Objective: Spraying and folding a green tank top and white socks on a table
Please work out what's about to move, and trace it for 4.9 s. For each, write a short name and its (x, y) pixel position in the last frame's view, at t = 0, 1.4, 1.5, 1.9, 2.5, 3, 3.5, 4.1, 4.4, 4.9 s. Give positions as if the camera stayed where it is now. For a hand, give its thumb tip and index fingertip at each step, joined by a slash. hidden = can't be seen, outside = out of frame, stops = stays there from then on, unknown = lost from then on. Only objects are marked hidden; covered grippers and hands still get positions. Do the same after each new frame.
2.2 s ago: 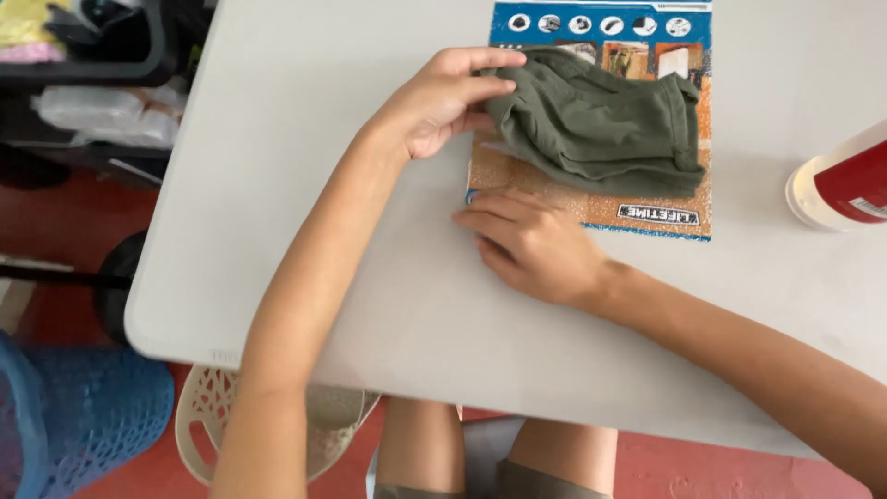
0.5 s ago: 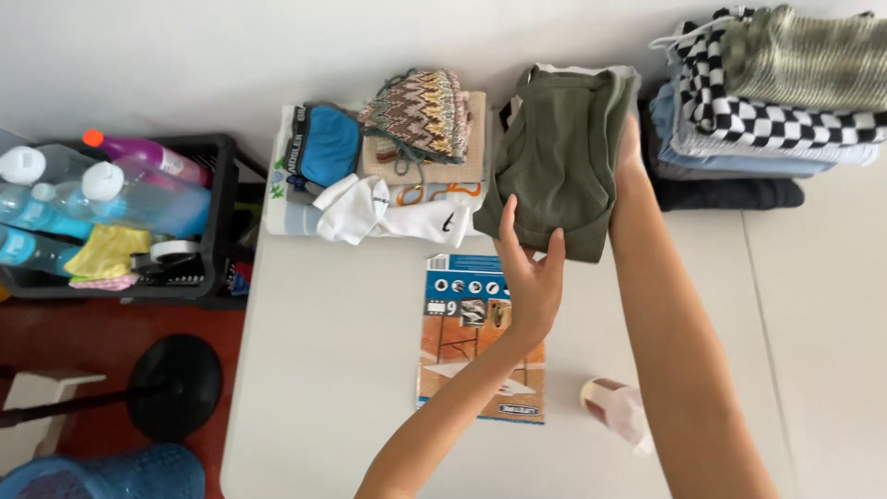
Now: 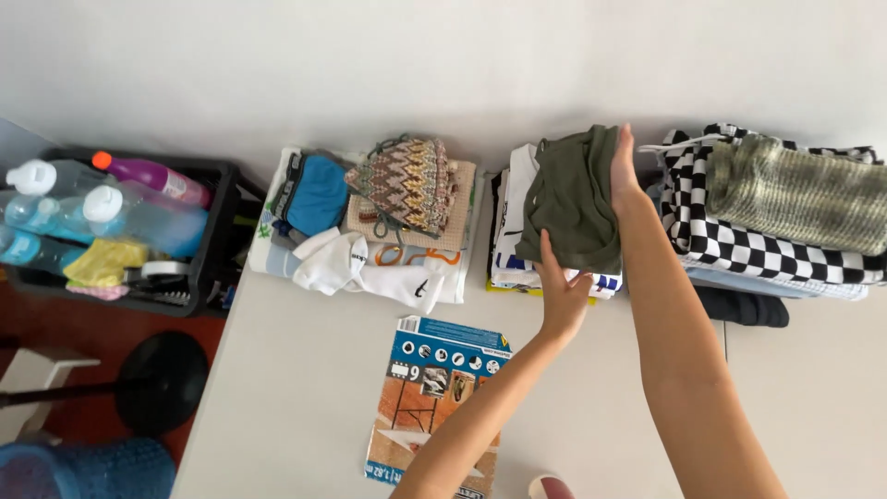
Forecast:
green tank top: (572, 198) (563, 193) (562, 197) (548, 222) hidden hidden hidden hidden hidden hidden
long white Nike sock: (405, 284) (405, 284) (405, 284) (405, 284) (405, 284) (405, 284) (405, 284) (398, 308) (377, 378) (383, 418)
short white Adidas sock: (330, 261) (330, 261) (330, 261) (330, 261) (330, 261) (330, 261) (324, 256) (329, 308) (334, 371) (324, 404)
left hand: (586, 280)/(544, 235) (505, 310)/(501, 297) (481, 328)/(478, 314) (379, 379)/(373, 368) (270, 452)/(269, 441) (265, 406)/(263, 397) (307, 302)/(284, 282) (307, 331)/(306, 323) (321, 390)/(323, 376) (300, 416)/(297, 388)
right hand: (614, 116)/(588, 145) (522, 211)/(540, 185) (523, 213)/(540, 184) (436, 254)/(439, 214) (311, 339)/(316, 322) (288, 318)/(287, 300) (328, 297)/(312, 272) (338, 333)/(329, 334) (355, 416)/(354, 413) (355, 476)/(363, 441)

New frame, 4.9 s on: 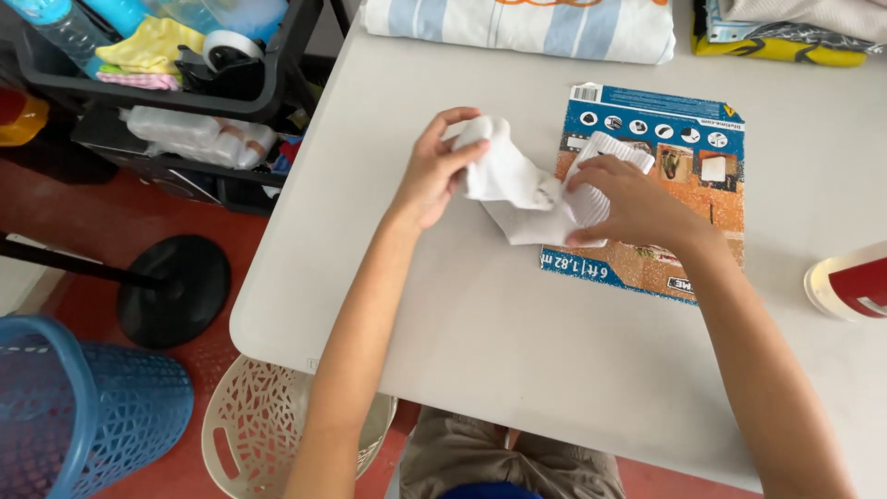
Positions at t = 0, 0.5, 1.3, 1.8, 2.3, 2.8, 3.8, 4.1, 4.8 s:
long white Nike sock: (561, 215) (573, 207) (675, 134) (672, 131) (702, 124) (717, 174) (691, 206) (690, 205) (704, 213)
short white Adidas sock: (496, 166) (459, 187) (441, 167) (454, 161) (562, 133) (562, 258) (577, 261) stops
clear spray bottle with red label: (854, 286) (854, 286) (854, 286) (854, 286) (854, 286) (854, 286) (854, 286) (854, 286) outside
left hand: (485, 148)/(474, 119) (420, 170)/(410, 142) (401, 136)/(390, 131) (437, 115)/(428, 111) (571, 95)/(558, 83) (609, 184)/(605, 142) (544, 191)/(550, 178) (533, 169)/(532, 159) (560, 195)/(575, 190)
right hand: (568, 239)/(574, 197) (602, 195)/(622, 156) (743, 87)/(779, 57) (755, 81)/(799, 42) (786, 52)/(841, 11) (804, 96)/(834, 73) (849, 212)/(837, 211) outside (870, 381)/(850, 338)

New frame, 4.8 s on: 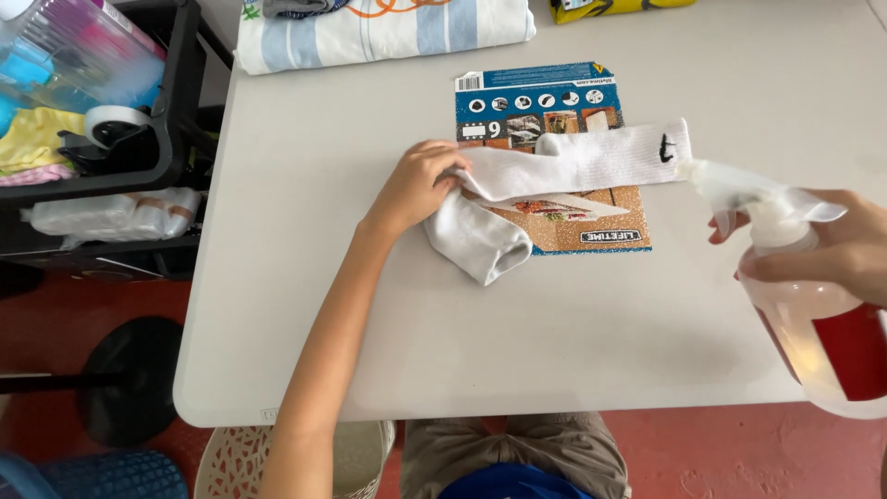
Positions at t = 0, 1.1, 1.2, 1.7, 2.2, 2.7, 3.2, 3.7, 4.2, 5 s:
long white Nike sock: (575, 162) (534, 105) (497, 117) stops
short white Adidas sock: (475, 238) (475, 238) (475, 238) (475, 238) (467, 239) (459, 219) (412, 200) (484, 212) (508, 223) (430, 218)
clear spray bottle with red label: (825, 326) (780, 313) (784, 308) (755, 288) (742, 337) (753, 326) (713, 323) (683, 309) (720, 317) hidden
left hand: (458, 179)/(469, 172) (514, 72)/(504, 45) (502, 94)/(500, 70) (420, 180)/(429, 172) (438, 194)/(440, 199) (503, 257)/(504, 246) (364, 164)/(394, 178) (490, 190)/(487, 170) (498, 177)/(498, 177) (419, 166)/(396, 127)
right hand: (743, 271)/(722, 239) (718, 246)/(700, 217) (721, 241)/(704, 216) (688, 224)/(670, 191) (655, 301)/(628, 282) (683, 285)/(650, 256) (646, 295)/(616, 268) (612, 280)/(579, 248) (634, 277)/(613, 256) unknown

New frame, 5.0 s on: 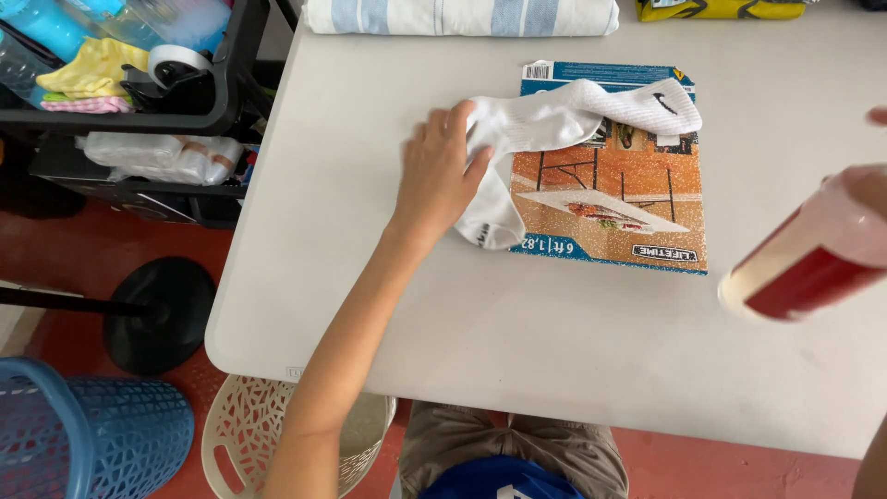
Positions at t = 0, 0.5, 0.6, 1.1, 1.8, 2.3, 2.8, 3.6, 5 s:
long white Nike sock: (575, 112) (575, 112) (575, 112) (575, 112) (580, 117) (614, 106) (588, 145) (617, 165) (602, 153)
short white Adidas sock: (489, 205) (479, 204) (479, 204) (481, 191) (446, 194) (449, 166) stops
left hand: (485, 150)/(469, 106) (481, 169)/(464, 123) (464, 171)/(434, 128) (471, 153)/(448, 158) (439, 141)/(434, 119) (509, 119)/(505, 111) (487, 89)/(479, 73) (596, 147)/(630, 110) (565, 148)/(539, 153)

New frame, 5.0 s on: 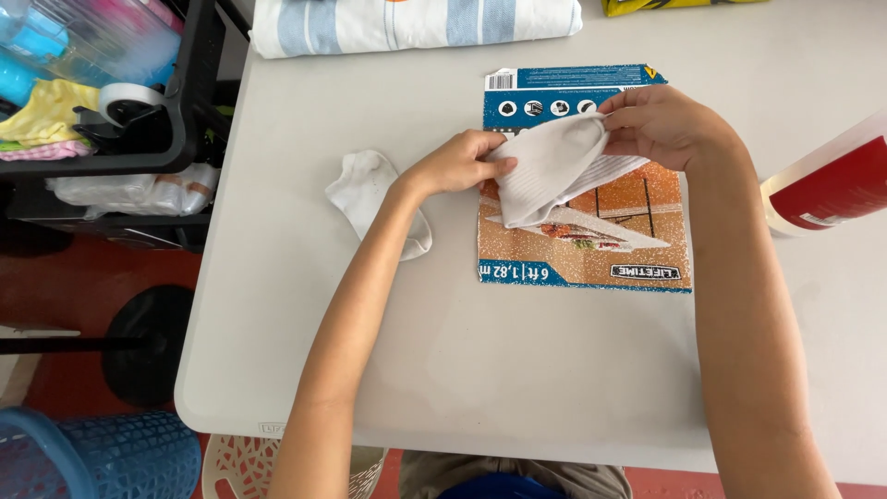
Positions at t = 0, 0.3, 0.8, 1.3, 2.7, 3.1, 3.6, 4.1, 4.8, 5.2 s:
long white Nike sock: (557, 166) (566, 159) (578, 159) (580, 159) (572, 167) (563, 168) (575, 146) (546, 133) (543, 146) (553, 117)
left hand: (518, 163)/(493, 169) (525, 152)/(506, 164) (540, 170)/(521, 162) (534, 165)/(525, 135) (610, 124)/(601, 83) (587, 122)/(581, 106) (561, 95)/(571, 100) (554, 102)/(556, 96) (543, 103)/(540, 97) (549, 128)/(566, 120)
right hand: (601, 124)/(597, 115) (625, 116)/(627, 93) (630, 108)/(636, 101) (627, 110)/(644, 115) (615, 119)/(602, 111) (589, 108)/(596, 105) (598, 113)/(600, 110) (551, 142)/(563, 110) (563, 114)/(559, 99) (551, 119)/(569, 133)

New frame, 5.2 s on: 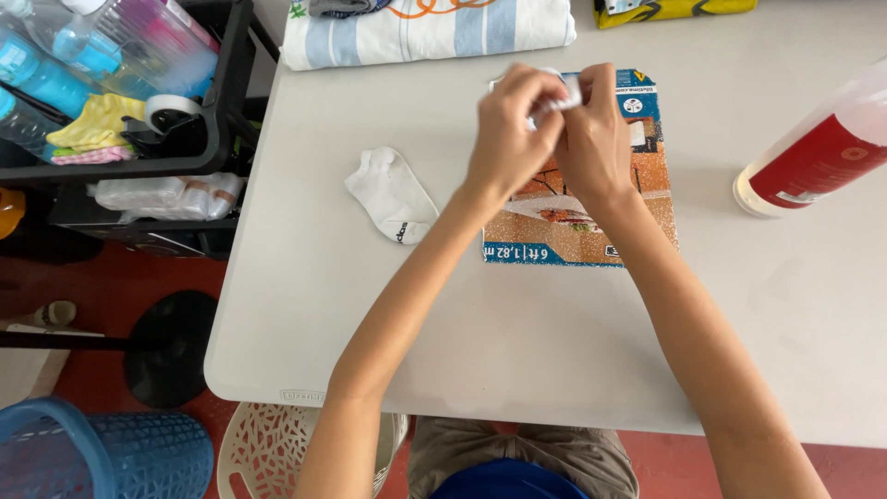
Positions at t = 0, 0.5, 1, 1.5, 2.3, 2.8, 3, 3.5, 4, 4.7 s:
long white Nike sock: (554, 100) (526, 153) (523, 161) (532, 130) (514, 151) (523, 140) (515, 150) (515, 163) (515, 153) (510, 162)
left hand: (551, 109)/(565, 100) (506, 114)/(514, 103) (506, 122)/(527, 117) (498, 128)/(509, 125) (508, 122)/(525, 118) (473, 116)/(499, 115) (476, 120)/(503, 124) (523, 150)/(508, 126) (528, 146)/(517, 123) (490, 144)/(496, 135)
right hand: (553, 106)/(570, 117) (538, 152)/(542, 137) (537, 145)/(539, 135) (523, 135)/(547, 120) (535, 145)/(516, 134) (556, 103)/(542, 95) (518, 128)/(518, 115) (525, 145)/(529, 126) (526, 132)/(530, 123) (514, 155)/(523, 148)

